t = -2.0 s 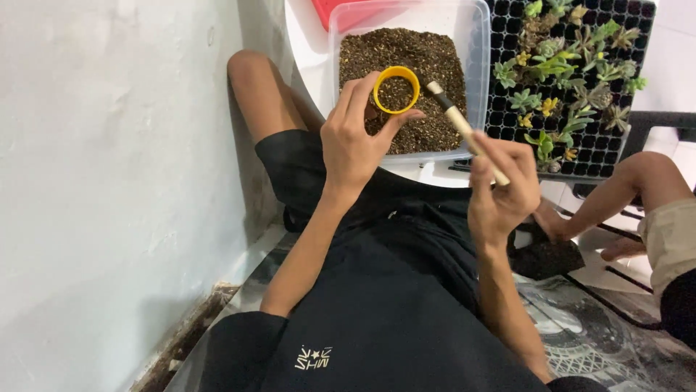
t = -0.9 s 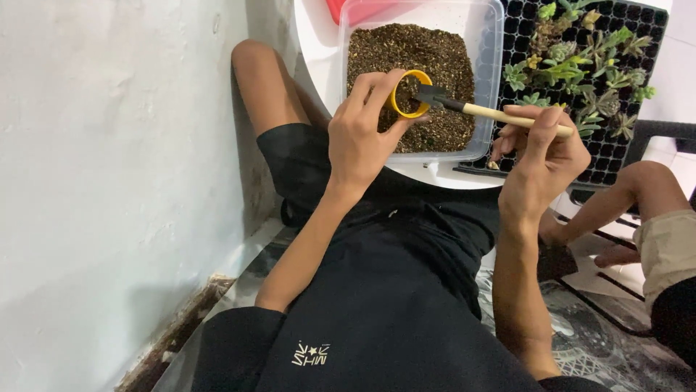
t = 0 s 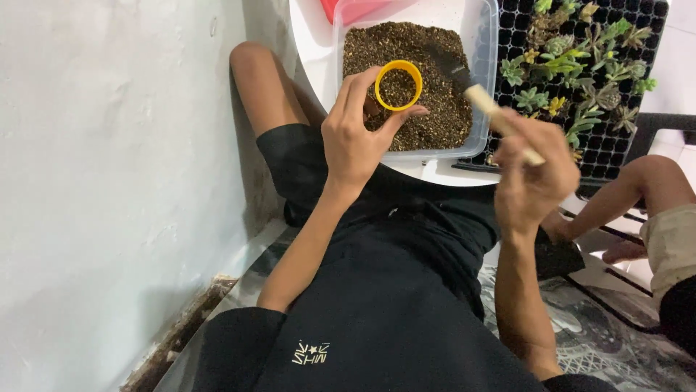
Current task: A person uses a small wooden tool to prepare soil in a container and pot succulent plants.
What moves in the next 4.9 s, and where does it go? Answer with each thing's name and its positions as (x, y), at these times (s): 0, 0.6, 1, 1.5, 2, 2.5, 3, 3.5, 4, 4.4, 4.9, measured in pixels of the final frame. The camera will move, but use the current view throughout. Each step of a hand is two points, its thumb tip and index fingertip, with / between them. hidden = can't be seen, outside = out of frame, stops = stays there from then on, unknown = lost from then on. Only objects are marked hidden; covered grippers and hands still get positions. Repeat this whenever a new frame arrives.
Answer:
mini trowel with wooden handle: (483, 101) (536, 72) (478, 109) (498, 107) (472, 119) (470, 101) (468, 120) (498, 113) (471, 115) (460, 112) (479, 114)
left hand: (420, 106)/(383, 70) (421, 103)/(382, 69) (423, 103)/(384, 69) (422, 106)/(384, 73) (420, 109)/(389, 73) (420, 104)/(384, 71) (421, 104)/(382, 70) (421, 109)/(385, 76) (423, 112)/(388, 77) (392, 110)/(397, 67) (414, 103)/(381, 67)
right hand: (509, 135)/(510, 115) (542, 113)/(544, 99) (492, 111)/(488, 105) (539, 115)/(518, 107) (506, 143)/(502, 126) (488, 131)/(500, 110) (486, 126)/(482, 114) (532, 126)/(522, 111) (495, 144)/(499, 123) (465, 130)/(470, 110) (514, 121)/(500, 114)

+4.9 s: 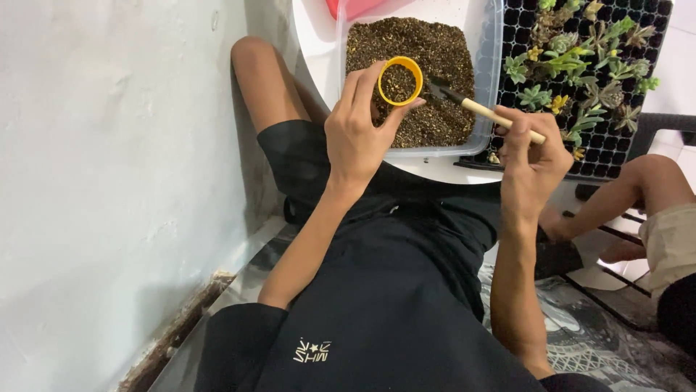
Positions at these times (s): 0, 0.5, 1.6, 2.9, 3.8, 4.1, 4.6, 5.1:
mini trowel with wooden handle: (482, 110) (494, 112) (481, 118) (465, 120) (500, 118) (456, 116) (457, 116) (501, 105)
right hand: (518, 117)/(503, 111) (530, 135)/(518, 116) (509, 125)/(498, 118) (473, 130)/(474, 120) (532, 139)/(521, 121) (477, 153)/(484, 131) (470, 126)/(472, 114) (540, 118)/(526, 107)

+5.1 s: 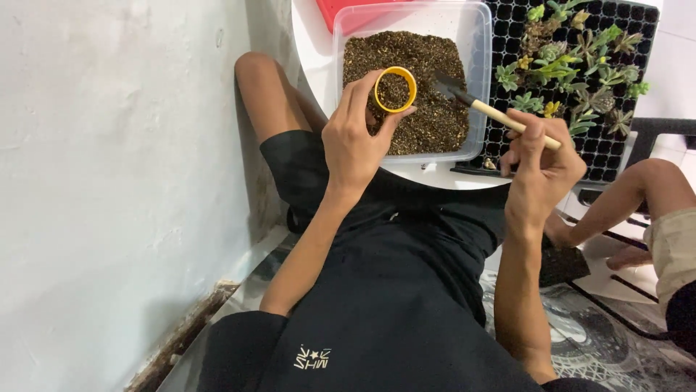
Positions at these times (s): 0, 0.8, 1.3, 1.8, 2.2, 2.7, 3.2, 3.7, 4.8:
mini trowel with wooden handle: (493, 112) (467, 121) (489, 115) (489, 114) (479, 123) (483, 122) (463, 129) (497, 118) (485, 119)
right hand: (529, 123)/(517, 113) (476, 130)/(478, 120) (528, 127)/(512, 117) (509, 153)/(512, 128) (512, 131)/(494, 128) (517, 154)/(509, 133) (482, 133)/(479, 129) (538, 136)/(519, 125) (523, 125)/(503, 119)

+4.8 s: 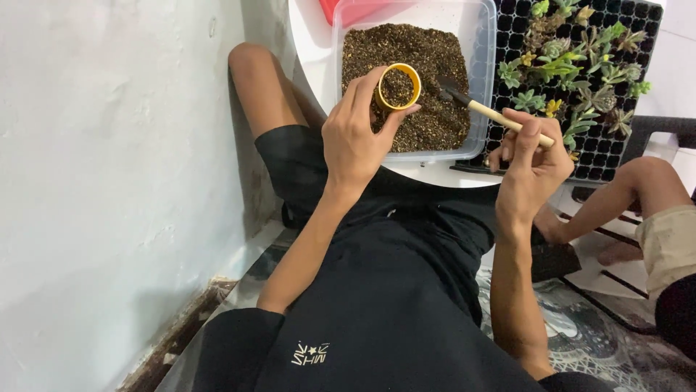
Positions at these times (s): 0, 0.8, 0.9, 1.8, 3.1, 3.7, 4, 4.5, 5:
mini trowel with wooden handle: (490, 113) (467, 117) (476, 116) (491, 120) (471, 122) (496, 118) (484, 117) (472, 124) (502, 113)
right hand: (529, 120)/(509, 114) (502, 149)/(494, 129) (511, 151)/(504, 129) (526, 124)/(509, 118) (494, 125)/(484, 121) (532, 129)/(516, 120) (523, 138)/(512, 121) (490, 130)/(484, 126) (535, 127)/(520, 117)

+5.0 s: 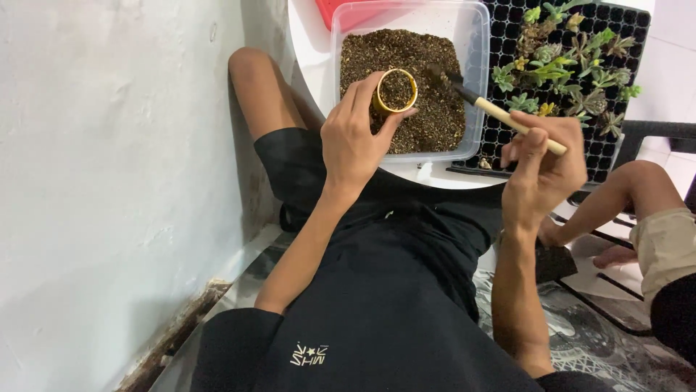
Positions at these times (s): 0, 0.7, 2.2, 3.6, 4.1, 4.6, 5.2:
mini trowel with wooden handle: (498, 113) (480, 118) (459, 121) (456, 128) (462, 116) (502, 104) (459, 126)
right hand: (530, 127)/(516, 118) (505, 124)/(496, 118) (479, 160)/(481, 139) (475, 158)/(481, 143) (478, 153)/(484, 136) (520, 141)/(514, 130) (512, 145)/(492, 129)

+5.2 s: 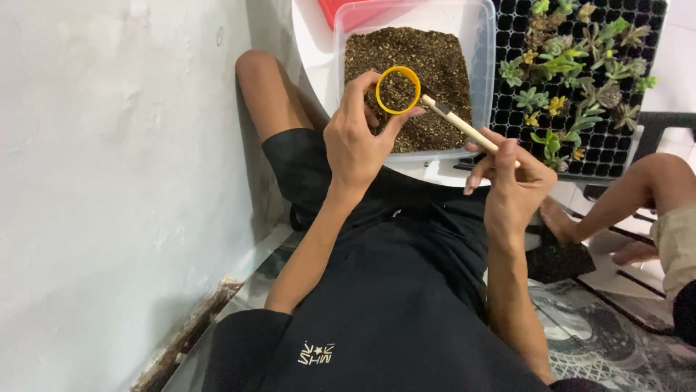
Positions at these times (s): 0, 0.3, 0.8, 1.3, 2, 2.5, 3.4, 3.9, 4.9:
small yellow pot: (398, 90) (399, 90) (400, 91) (403, 93) (403, 95) (402, 93) (421, 63) (425, 64) (421, 72)
mini trowel with wooden handle: (462, 125) (484, 112) (479, 113) (466, 109) (453, 122) (531, 94) (454, 89) (462, 88) (485, 85)
left hand: (418, 107)/(378, 76) (402, 112)/(389, 69) (418, 108)/(384, 74) (418, 112)/(385, 77) (409, 112)/(384, 79) (409, 112)/(383, 78) (431, 89)/(408, 43) (436, 90)/(411, 47) (433, 95)/(410, 47)
right hand: (517, 143)/(496, 127) (512, 143)/(504, 128) (502, 140)/(502, 124) (496, 137)/(499, 116) (479, 144)/(484, 130) (542, 123)/(544, 106) (485, 124)/(481, 89) (477, 125)/(478, 90) (490, 121)/(494, 92)

